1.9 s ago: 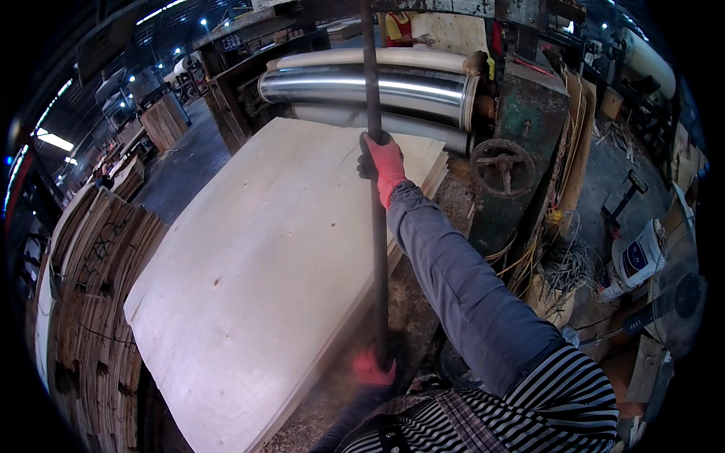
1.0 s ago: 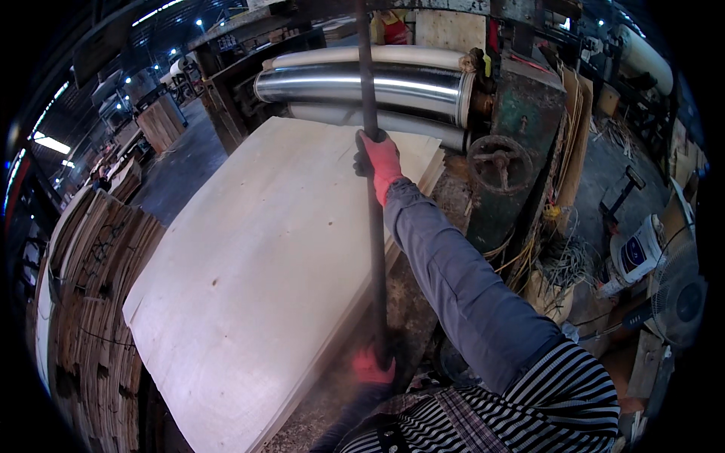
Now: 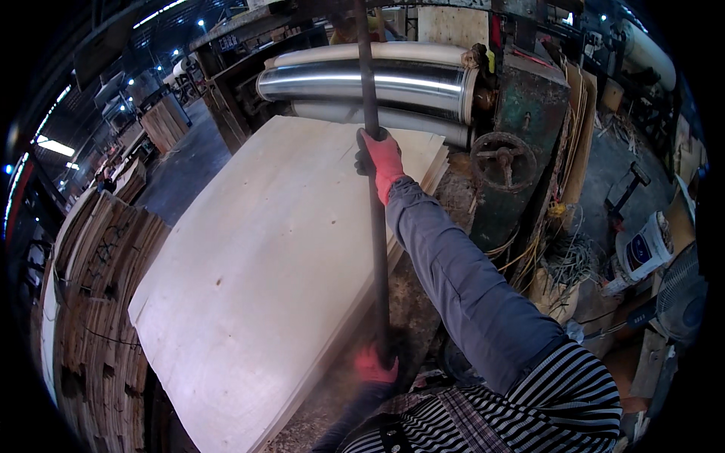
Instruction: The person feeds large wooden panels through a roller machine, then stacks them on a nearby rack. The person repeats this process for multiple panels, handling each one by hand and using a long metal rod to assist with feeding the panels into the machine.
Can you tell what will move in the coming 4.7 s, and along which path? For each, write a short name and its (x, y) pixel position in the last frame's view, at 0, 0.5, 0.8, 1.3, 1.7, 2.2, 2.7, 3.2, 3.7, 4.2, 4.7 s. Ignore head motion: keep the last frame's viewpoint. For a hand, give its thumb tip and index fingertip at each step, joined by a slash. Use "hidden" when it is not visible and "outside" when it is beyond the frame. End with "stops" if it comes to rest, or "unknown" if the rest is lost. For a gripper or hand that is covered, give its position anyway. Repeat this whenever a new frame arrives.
left hand: (396, 357)/(377, 340) (395, 359)/(377, 342) (396, 357)/(378, 340) (390, 347)/(382, 344) (397, 358)/(379, 339) (384, 346)/(379, 346) (387, 361)/(370, 344) stops

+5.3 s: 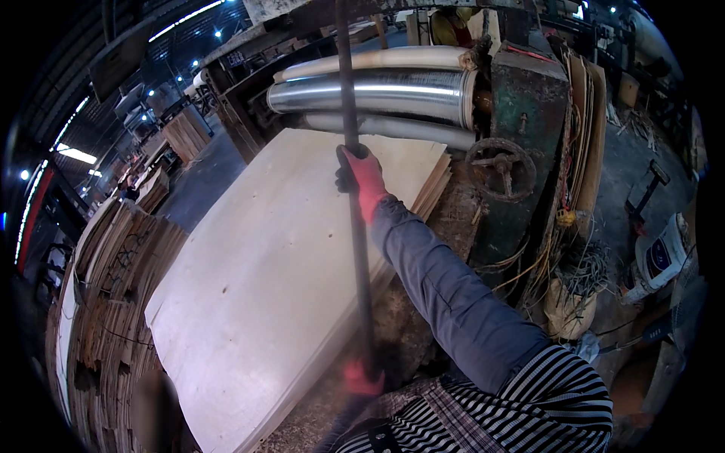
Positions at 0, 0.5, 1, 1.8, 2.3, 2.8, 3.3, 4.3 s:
long dark metal rod: (355, 176) (353, 177) (353, 176) (350, 171) (324, 175) (297, 195) (276, 218) (338, 277)
left hand: (381, 371)/(365, 355) (382, 373)/(364, 356) (382, 374)/(363, 355) (382, 375)/(364, 362) (359, 407)/(343, 402) (339, 441)/(333, 436) outside outside
right hand: (343, 147)/(345, 154) (342, 148)/(345, 156) (341, 148)/(345, 156) (336, 148)/(340, 155) (311, 173)/(315, 180) (282, 221)/(280, 224) (264, 240)/(269, 245) (307, 331)/(297, 320)

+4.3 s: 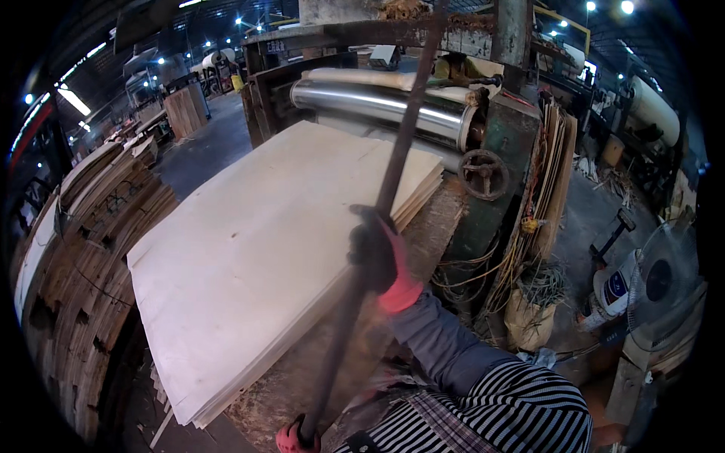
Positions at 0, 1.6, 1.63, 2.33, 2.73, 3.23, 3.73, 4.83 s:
long dark metal rod: (389, 193) (395, 273) stops
large pale wooden panel with split: (285, 226) (285, 226) (285, 226) (285, 226) (285, 226) (285, 226) (266, 255) (220, 240)
left hand: (312, 430)/(299, 418) outside outside (135, 439)/(127, 431) (107, 376)/(103, 368) (129, 302)/(127, 288) (146, 259)/(150, 251) (125, 230)/(133, 230)
right hand: (372, 214)/(359, 212) (186, 388)/(176, 360) (187, 388)/(177, 360) (199, 384)/(201, 357) (170, 338)/(175, 321) (173, 348)/(182, 336) (160, 332)/(166, 324) (147, 317)/(152, 311)

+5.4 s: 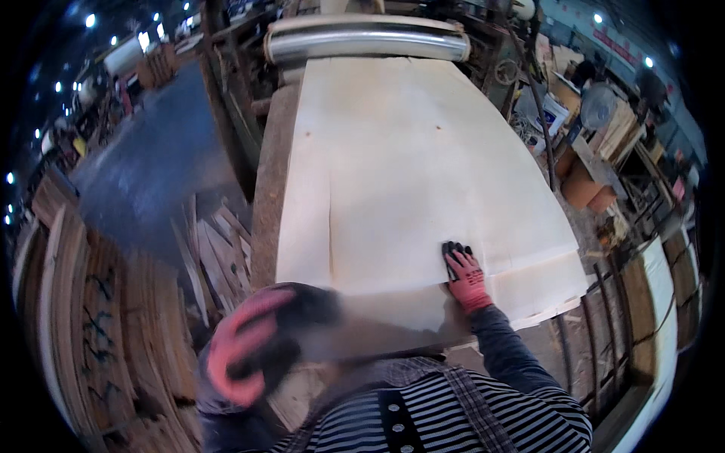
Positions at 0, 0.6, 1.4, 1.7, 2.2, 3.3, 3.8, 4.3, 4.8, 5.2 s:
large pale wooden panel with split: (397, 159) (390, 160) (384, 126) (377, 108) (382, 75) hidden hidden hidden hidden hidden
large pale wooden panel with two knots: (408, 317) (408, 317) (408, 317) (408, 317) (408, 317) (335, 176) (376, 94) (339, 89) hidden hidden
large pale speckled wooden panel: hidden hidden hidden hidden hidden (397, 337) (397, 337) (391, 210) (350, 203) (360, 131)
left hand: (283, 325)/(280, 287) (301, 381)/(269, 276) (278, 336)/(260, 320) (278, 350)/(261, 343) (276, 345)/(264, 338) (310, 358)/(288, 331) (303, 346)/(277, 321) (317, 311)/(322, 298) (222, 316)/(230, 289) (274, 329)/(259, 305)
right hand: (450, 279)/(445, 255) (445, 271)/(441, 249) (433, 223)/(429, 206) (417, 195)/(412, 180) (392, 173)/(399, 141) (465, 305)/(457, 272) (398, 168)/(399, 142) (448, 356)/(456, 314) (465, 353)/(471, 339) (401, 227)/(396, 200)

